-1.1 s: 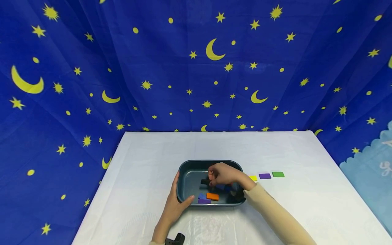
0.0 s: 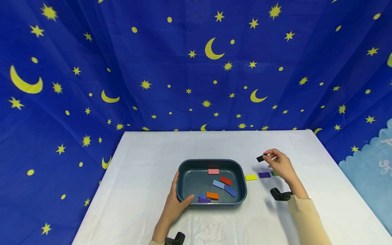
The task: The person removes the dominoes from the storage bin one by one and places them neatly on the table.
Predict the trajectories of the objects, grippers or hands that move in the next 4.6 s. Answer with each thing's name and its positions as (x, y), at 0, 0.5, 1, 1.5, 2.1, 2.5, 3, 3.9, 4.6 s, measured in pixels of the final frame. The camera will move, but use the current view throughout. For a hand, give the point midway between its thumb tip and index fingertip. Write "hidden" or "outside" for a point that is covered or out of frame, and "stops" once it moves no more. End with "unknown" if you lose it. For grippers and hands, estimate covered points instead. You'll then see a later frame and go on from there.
black domino: (261, 159) (281, 165) (288, 170) (289, 171) stops
right hand: (263, 156) (284, 162) (291, 167) (294, 169) (296, 173) (295, 172) (289, 163) (216, 178) (212, 183)

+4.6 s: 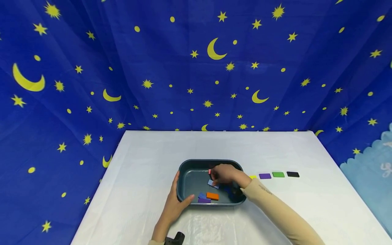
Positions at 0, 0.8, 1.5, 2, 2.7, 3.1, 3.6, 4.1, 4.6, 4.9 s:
light blue domino: (213, 184) (208, 182) (208, 184) (208, 184) (209, 179) (222, 169) (242, 171) (255, 174) (253, 188) (252, 188)
right hand: (212, 184) (209, 182) (209, 184) (209, 185) (210, 179) (222, 169) (243, 168) (256, 173) (254, 186) (254, 187)

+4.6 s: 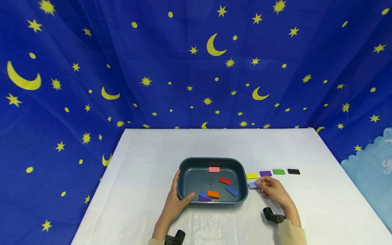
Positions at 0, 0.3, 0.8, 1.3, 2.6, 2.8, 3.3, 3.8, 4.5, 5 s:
orange domino: (213, 194) (213, 194) (213, 194) (213, 194) (212, 194) (212, 194) (211, 192) (208, 189) stops
right hand: (255, 183) (255, 185) (257, 185) (256, 183) (217, 193) (216, 195) (214, 196) (211, 191) (208, 187) (208, 187)

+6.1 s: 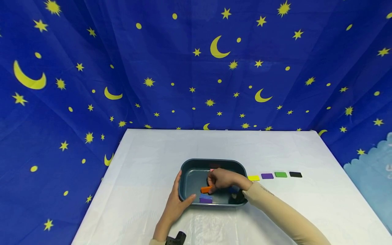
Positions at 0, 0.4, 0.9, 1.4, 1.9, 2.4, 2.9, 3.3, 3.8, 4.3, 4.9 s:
orange domino: (206, 189) (208, 185) (215, 170) (245, 160) (269, 170) (269, 181) (268, 186) stops
right hand: (209, 190) (210, 186) (217, 171) (249, 159) (272, 168) (273, 178) (271, 182) (272, 183) (275, 187) (274, 186) (271, 179)

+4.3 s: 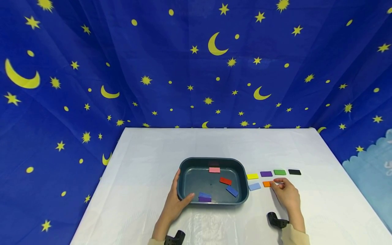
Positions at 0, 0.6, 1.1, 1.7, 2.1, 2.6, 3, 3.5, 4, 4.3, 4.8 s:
purple domino: (205, 199) (205, 199) (205, 199) (205, 199) (205, 199) (202, 191) (201, 191) (200, 186) stops
right hand: (273, 183) (270, 177) (236, 166) (211, 187) (207, 193) (205, 185) (204, 189) stops

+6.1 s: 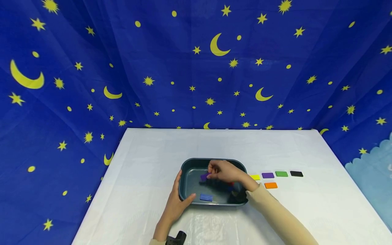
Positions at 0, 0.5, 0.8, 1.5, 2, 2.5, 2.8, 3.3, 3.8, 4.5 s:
purple domino: (205, 177) (218, 175) (232, 173) (268, 167) (278, 179) (281, 183) stops
right hand: (207, 176) (220, 174) (233, 170) (271, 164) (280, 174) (285, 179) (285, 181) (286, 182) (286, 182) (288, 176)

